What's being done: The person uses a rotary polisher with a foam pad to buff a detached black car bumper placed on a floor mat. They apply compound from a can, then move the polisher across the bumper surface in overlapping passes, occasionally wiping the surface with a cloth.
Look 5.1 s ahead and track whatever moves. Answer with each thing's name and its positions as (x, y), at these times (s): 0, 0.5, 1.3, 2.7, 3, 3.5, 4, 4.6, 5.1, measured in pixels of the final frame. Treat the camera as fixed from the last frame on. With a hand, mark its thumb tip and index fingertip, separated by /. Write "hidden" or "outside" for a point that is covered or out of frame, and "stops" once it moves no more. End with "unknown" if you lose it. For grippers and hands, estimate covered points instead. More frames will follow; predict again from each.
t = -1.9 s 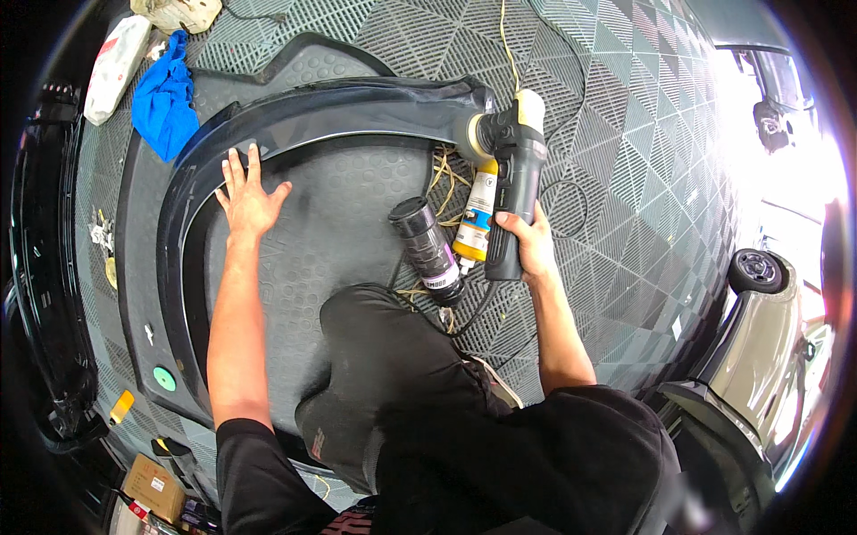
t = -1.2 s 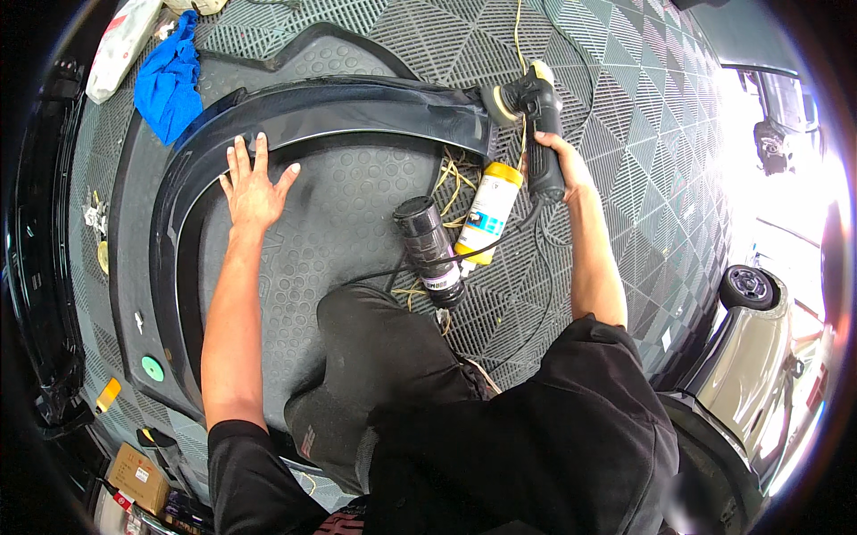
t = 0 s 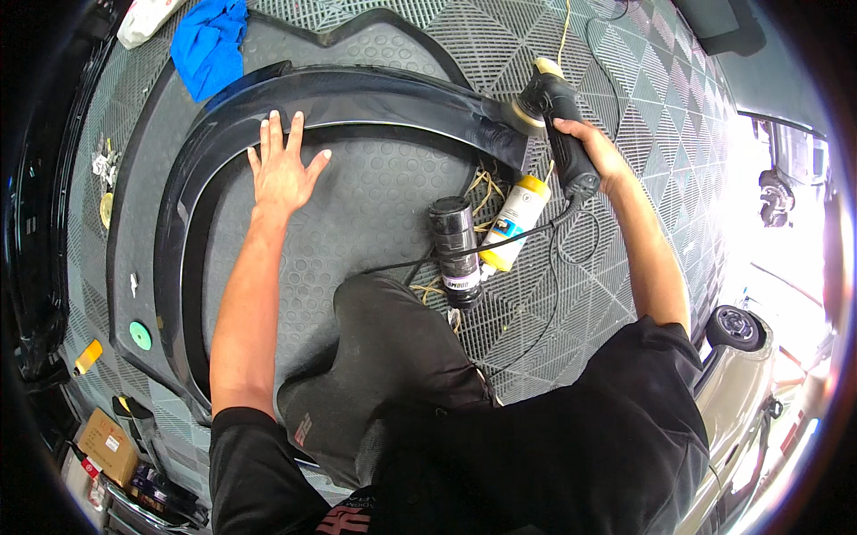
black rotary polisher with foam pad: (558, 120) (522, 107) (503, 85) (327, 30) (344, 30) (317, 21) (318, 16) (314, 17) (303, 24)
right hand: (556, 124)/(553, 126) (530, 114)/(526, 117) (511, 80)/(512, 101) (325, 11)/(355, 40) (351, 10)/(375, 40) outside/(348, 18) outside/(348, 11) outside/(347, 10) (305, 5)/(334, 27)

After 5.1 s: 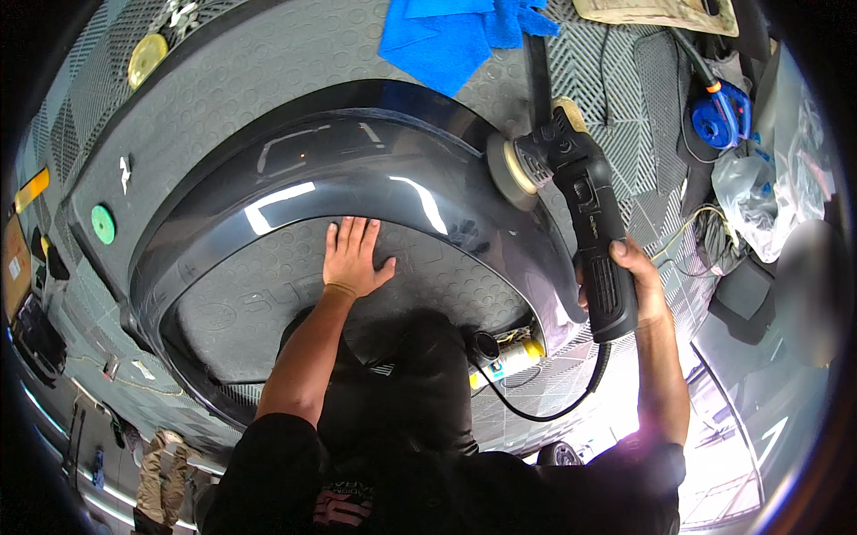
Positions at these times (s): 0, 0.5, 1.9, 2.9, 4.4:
black rotary polisher with foam pad: (583, 201) (535, 157) (396, 80) (540, 136) (194, 120)
left hand: (390, 260)/(373, 219) (395, 259)/(380, 216) (219, 263)/(208, 283) (241, 252)/(210, 284) (252, 246)/(219, 279)
right hand: (616, 242)/(587, 226) (569, 199)/(553, 172) (420, 80)/(457, 131) (574, 163)/(573, 191) (172, 120)/(228, 111)

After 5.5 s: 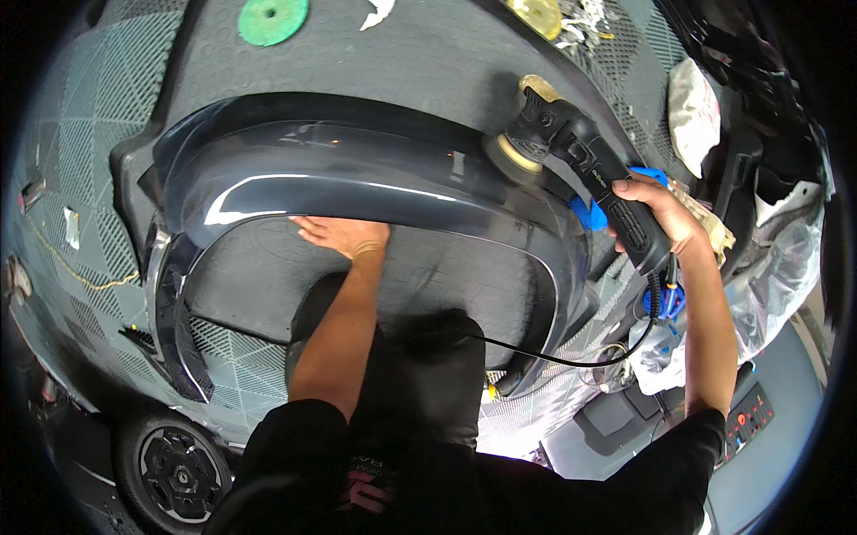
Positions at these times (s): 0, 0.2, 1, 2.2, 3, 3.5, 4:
black rotary polisher with foam pad: (584, 158) (557, 139) (350, 67) (192, 98) (175, 123) (168, 127) (172, 120)
left hand: (369, 195)/(305, 198) (366, 194)/(308, 196) (321, 206)/(317, 195) (307, 250)/(299, 209) stops
right hand: (617, 178)/(609, 194) (590, 156)/(584, 173) (365, 62)/(416, 95) (181, 111)/(243, 85) (166, 148)/(219, 104) (159, 158)/(211, 102) (161, 152)/(214, 100)

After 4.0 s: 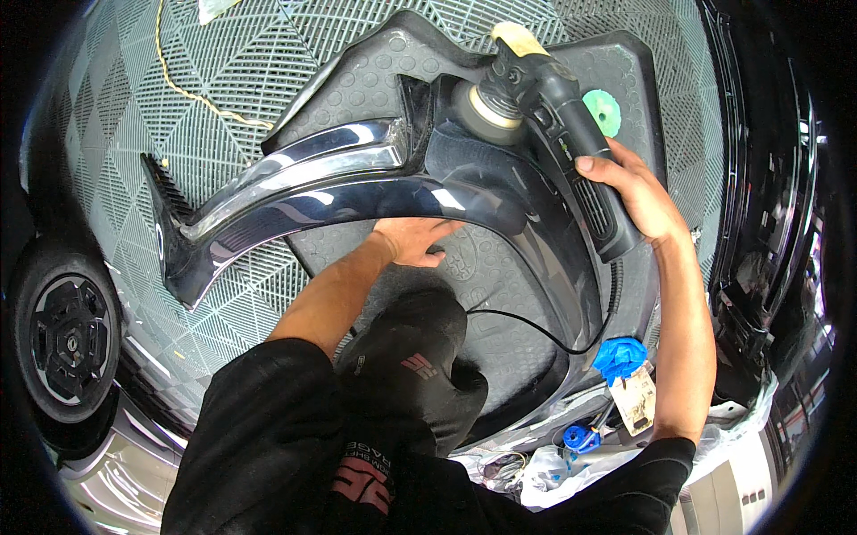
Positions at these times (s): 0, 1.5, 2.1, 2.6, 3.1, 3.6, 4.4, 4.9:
black rotary polisher with foam pad: (562, 126) (594, 149) (562, 134) (542, 128) (548, 130) (578, 144) (563, 133) (564, 139)
right hand: (581, 162)/(576, 147) (614, 173)/(601, 179) (579, 166)/(573, 153) (559, 173)/(561, 145) (562, 169)/(558, 143) (594, 178)/(587, 165) (579, 169)/(573, 152) (582, 174)/(577, 155)

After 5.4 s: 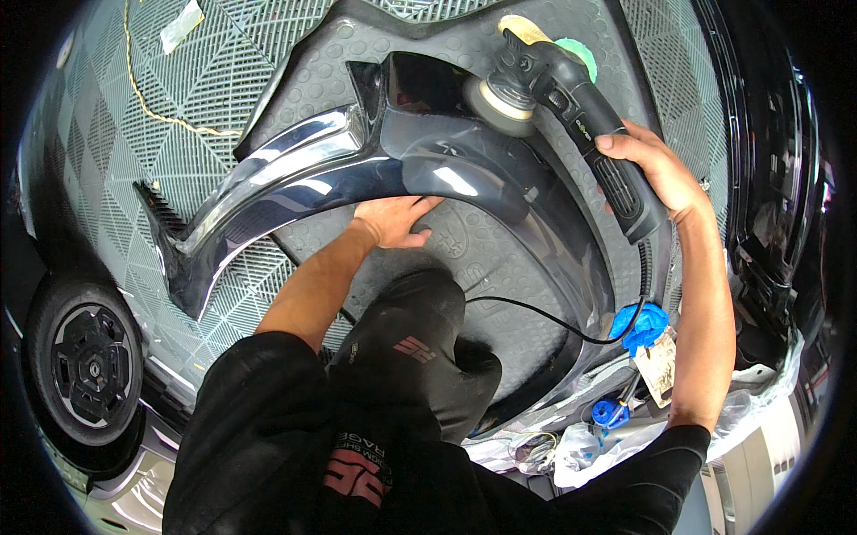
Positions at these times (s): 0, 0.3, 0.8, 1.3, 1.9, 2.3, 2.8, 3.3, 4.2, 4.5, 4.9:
black rotary polisher with foam pad: (576, 112) (592, 129) (585, 123) (622, 181) (638, 217) (645, 243) (647, 243) (651, 266) (644, 263) (649, 303) (637, 343)
left hand: (427, 236)/(435, 197) (427, 236)/(434, 198) (426, 236)/(434, 196) (418, 233)/(426, 192) (472, 271)/(495, 254) (494, 282)/(518, 269) (490, 286)/(503, 269) (486, 283)/(498, 265) (477, 280)/(487, 260) (473, 277)/(486, 254) (466, 271)/(480, 245)
right hand: (601, 139)/(593, 142) (623, 159)/(614, 166) (616, 149)/(602, 161) (639, 197)/(627, 211) (649, 230)/(623, 241) (657, 267)/(639, 269) (661, 269)/(642, 271) (659, 287)/(645, 289) (654, 280)/(633, 281) (655, 320)/(641, 321) (642, 357)/(629, 355)

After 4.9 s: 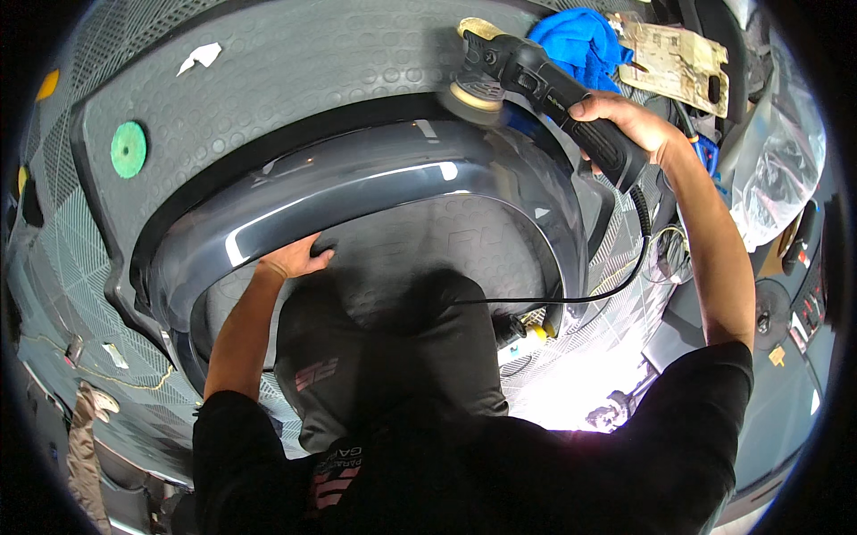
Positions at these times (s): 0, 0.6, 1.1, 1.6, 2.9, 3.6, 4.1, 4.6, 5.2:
black rotary polisher with foam pad: (549, 96) (598, 145) (617, 194) (605, 171) (623, 227) (622, 223) (618, 234) (617, 254) (616, 253)
left hand: (330, 255)/(321, 221) (321, 256)/(309, 220) (317, 253)/(305, 214) (311, 249)/(303, 207) (479, 202)/(474, 204) (479, 207)/(474, 208) (471, 202)/(469, 202) stops
right hand: (572, 107)/(569, 118) (624, 172)/(612, 180) (634, 220)/(623, 229) (621, 203)/(606, 200) (633, 251)/(618, 245) (635, 244)/(622, 240) (630, 260)/(612, 254) (627, 278)/(610, 277) (623, 275)/(607, 274)

